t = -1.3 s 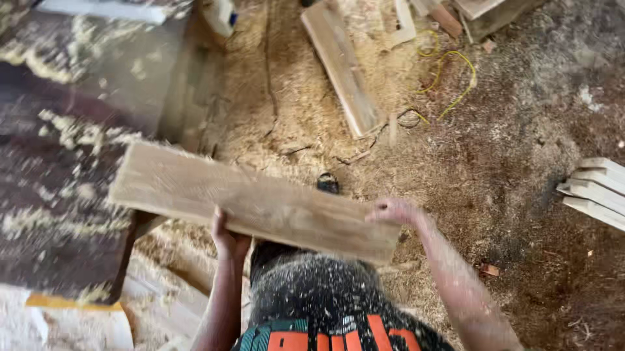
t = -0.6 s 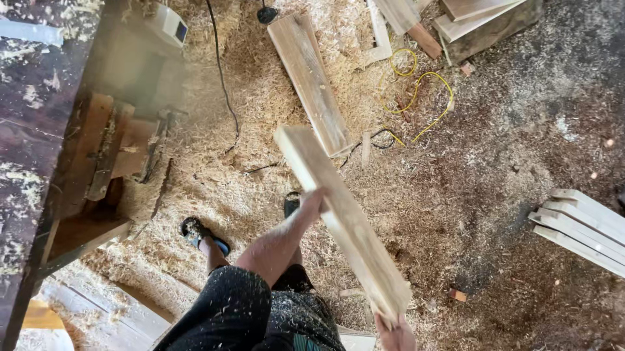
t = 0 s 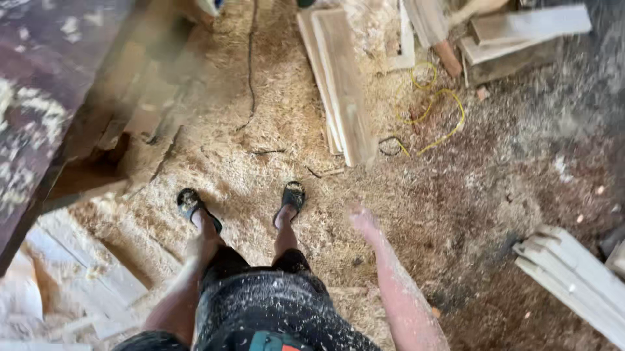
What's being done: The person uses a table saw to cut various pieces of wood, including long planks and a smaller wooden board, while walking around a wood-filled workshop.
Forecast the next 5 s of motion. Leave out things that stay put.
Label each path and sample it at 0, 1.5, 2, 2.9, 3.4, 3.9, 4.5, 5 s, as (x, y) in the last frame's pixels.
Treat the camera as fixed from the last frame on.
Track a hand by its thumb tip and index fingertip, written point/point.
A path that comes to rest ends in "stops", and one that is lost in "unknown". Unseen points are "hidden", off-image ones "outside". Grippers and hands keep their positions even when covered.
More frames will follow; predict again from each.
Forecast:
thick pale wooden plank: hidden outside outside outside (6, 207) (116, 181) outside outside
left hand: (217, 230)/(212, 227) (2, 304)/(14, 315) (98, 264)/(122, 279) outside (17, 214)/outside (68, 218)/(37, 182) outside outside
right hand: (349, 211)/(348, 200) outside unknown

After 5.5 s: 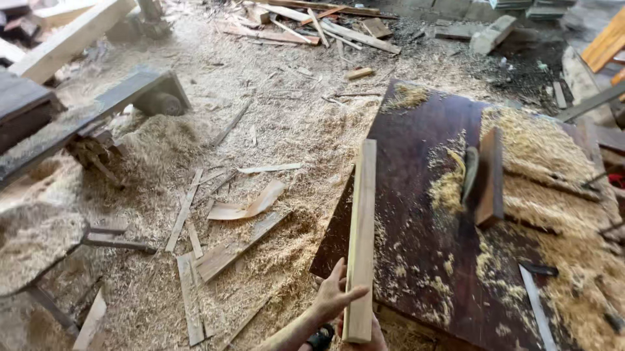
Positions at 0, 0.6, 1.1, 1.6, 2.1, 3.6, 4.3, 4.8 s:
thick pale wooden plank: (362, 239) outside outside outside outside outside outside outside
left hand: (364, 295)/(340, 262) (420, 335)/(377, 294) outside/(453, 334) (475, 326)/(454, 297) (474, 293)/(467, 277) (480, 297)/(457, 279) outside/(479, 337) outside/(483, 331)
right hand: (403, 333)/(411, 330) outside outside outside outside outside outside outside

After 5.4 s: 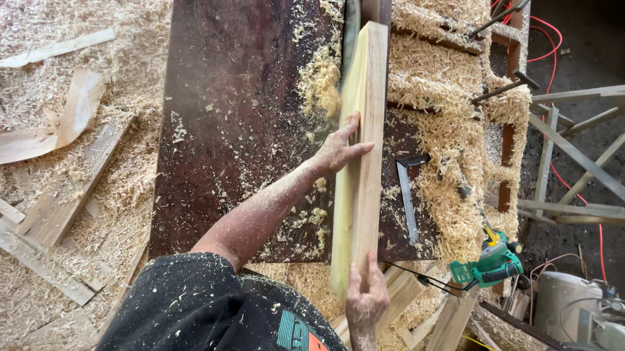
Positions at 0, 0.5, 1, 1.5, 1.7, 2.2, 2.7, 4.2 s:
thick pale wooden plank: (361, 161) (365, 137) (359, 141) (363, 124) (363, 114) (363, 88) (365, 96) (360, 65)
left hand: (372, 145)/(353, 111) (376, 120)/(358, 91) (369, 182)/(351, 135) (374, 170)/(360, 122) (373, 162)/(359, 114) (376, 136)/(361, 89) (357, 225)/(357, 173) (367, 179)/(363, 142)
right hand: (356, 268)/(374, 252) (361, 234)/(376, 221) (361, 227)/(373, 213) (362, 214)/(374, 201) (361, 204)/(373, 191) (364, 176)/(374, 166) (368, 174)/(380, 161) (365, 139)/(382, 125)

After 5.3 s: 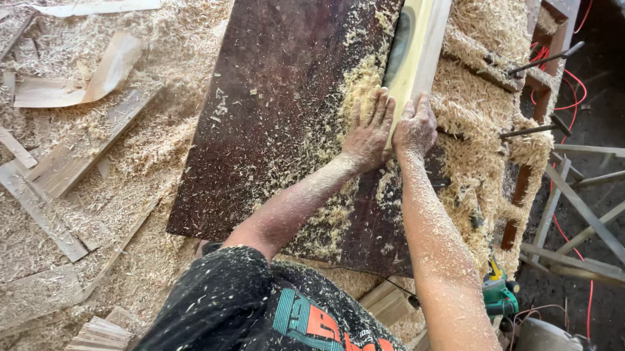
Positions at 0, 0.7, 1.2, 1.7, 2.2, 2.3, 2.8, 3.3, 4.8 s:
thick pale wooden plank: (418, 54) (422, 65) (421, 60) (421, 43) (423, 41) (428, 34) (425, 38) (427, 30) outside
left hand: (395, 157)/(389, 99) (237, 71)/(213, 77) (243, 67)/(216, 66) (240, 64)/(223, 73) (242, 66)/(213, 71) (241, 64)/(210, 68) (240, 69)/(206, 67) (240, 67)/(208, 66) (234, 76)/(213, 80)
right hand: (413, 104)/(427, 97) (426, 83)/(438, 77) (434, 67)/(446, 59) (433, 55)/(445, 48) (435, 53)/(446, 45) (436, 48)/(448, 41) (442, 44)/(448, 37) (442, 36)/(446, 31) outside

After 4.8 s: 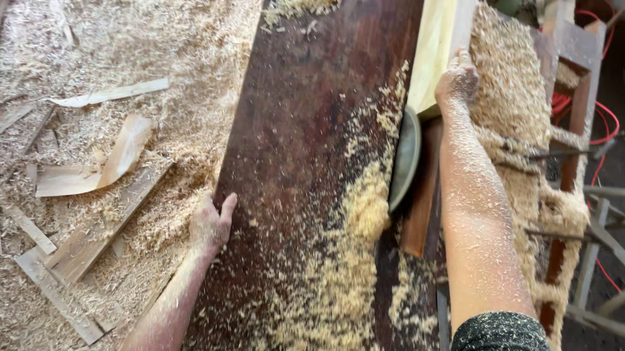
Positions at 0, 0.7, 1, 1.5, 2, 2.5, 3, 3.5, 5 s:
thick pale wooden plank: (441, 44) (434, 7) (338, 101) (188, 324) (209, 295) (204, 278) outside outside outside
left hand: (231, 194)/(213, 193) (243, 197)/(223, 199) (243, 194)/(225, 196) (22, 333)/(71, 294) outside outside outside outside outside
right hand: (459, 56)/(461, 49) (388, 42)/(426, 40) (310, 179)/(344, 144) (355, 320)/(345, 292) (329, 298)/(358, 272) outside outside outside outside

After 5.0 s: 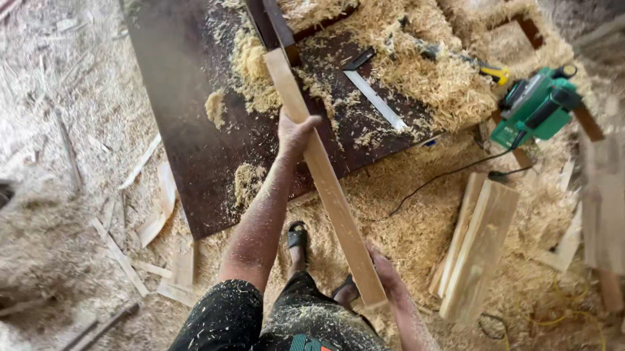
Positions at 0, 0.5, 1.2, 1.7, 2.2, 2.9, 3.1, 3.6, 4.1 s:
thick pale wooden plank: (324, 177) (316, 164) (313, 155) (313, 141) (339, 151) (337, 142) (332, 138) (323, 126) (325, 130)
left hand: (318, 117)/(296, 104) (309, 89)/(294, 84) (305, 80)/(293, 78) (304, 73)/(289, 74) (334, 91)/(312, 87) (337, 119)/(313, 97) (334, 114)/(310, 92) (317, 101)/(293, 82) (358, 167)/(330, 149)
right hand: (366, 243)/(354, 246) (360, 228)/(339, 234) (358, 221)/(337, 226) (362, 210)/(342, 224) (373, 235)/(376, 209) (381, 232)/(384, 212) (375, 225)/(379, 207) (362, 210)/(367, 197) (367, 206)/(370, 189)

